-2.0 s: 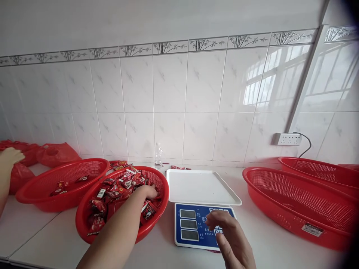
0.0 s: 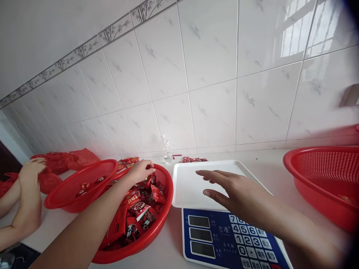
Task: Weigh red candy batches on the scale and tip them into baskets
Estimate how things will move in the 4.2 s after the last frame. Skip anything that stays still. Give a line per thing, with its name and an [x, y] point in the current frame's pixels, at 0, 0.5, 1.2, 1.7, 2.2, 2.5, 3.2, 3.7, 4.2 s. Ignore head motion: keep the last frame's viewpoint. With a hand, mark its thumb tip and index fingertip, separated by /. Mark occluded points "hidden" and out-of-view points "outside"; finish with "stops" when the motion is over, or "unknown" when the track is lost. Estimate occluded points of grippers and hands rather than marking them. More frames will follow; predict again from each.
bright red candy packet: hidden [203, 168] [218, 177] stops
dark red candy packet: [150, 167] [198, 168] [191, 171] [217, 173] [216, 191] stops
left hand: [154, 169]/[153, 169] [199, 150]/[195, 160] [190, 172]/[190, 159] [181, 166]/[179, 164] [166, 201]/[163, 186] [163, 200]/[162, 187] [158, 182]/[160, 177] [161, 184]/[161, 179] [161, 193]/[164, 183]
right hand: [206, 189]/[196, 172] [204, 173]/[200, 162] [221, 166]/[215, 160] [225, 169]/[217, 168] [220, 178]/[213, 171] [218, 179]/[211, 172] [218, 180]/[209, 172] stops

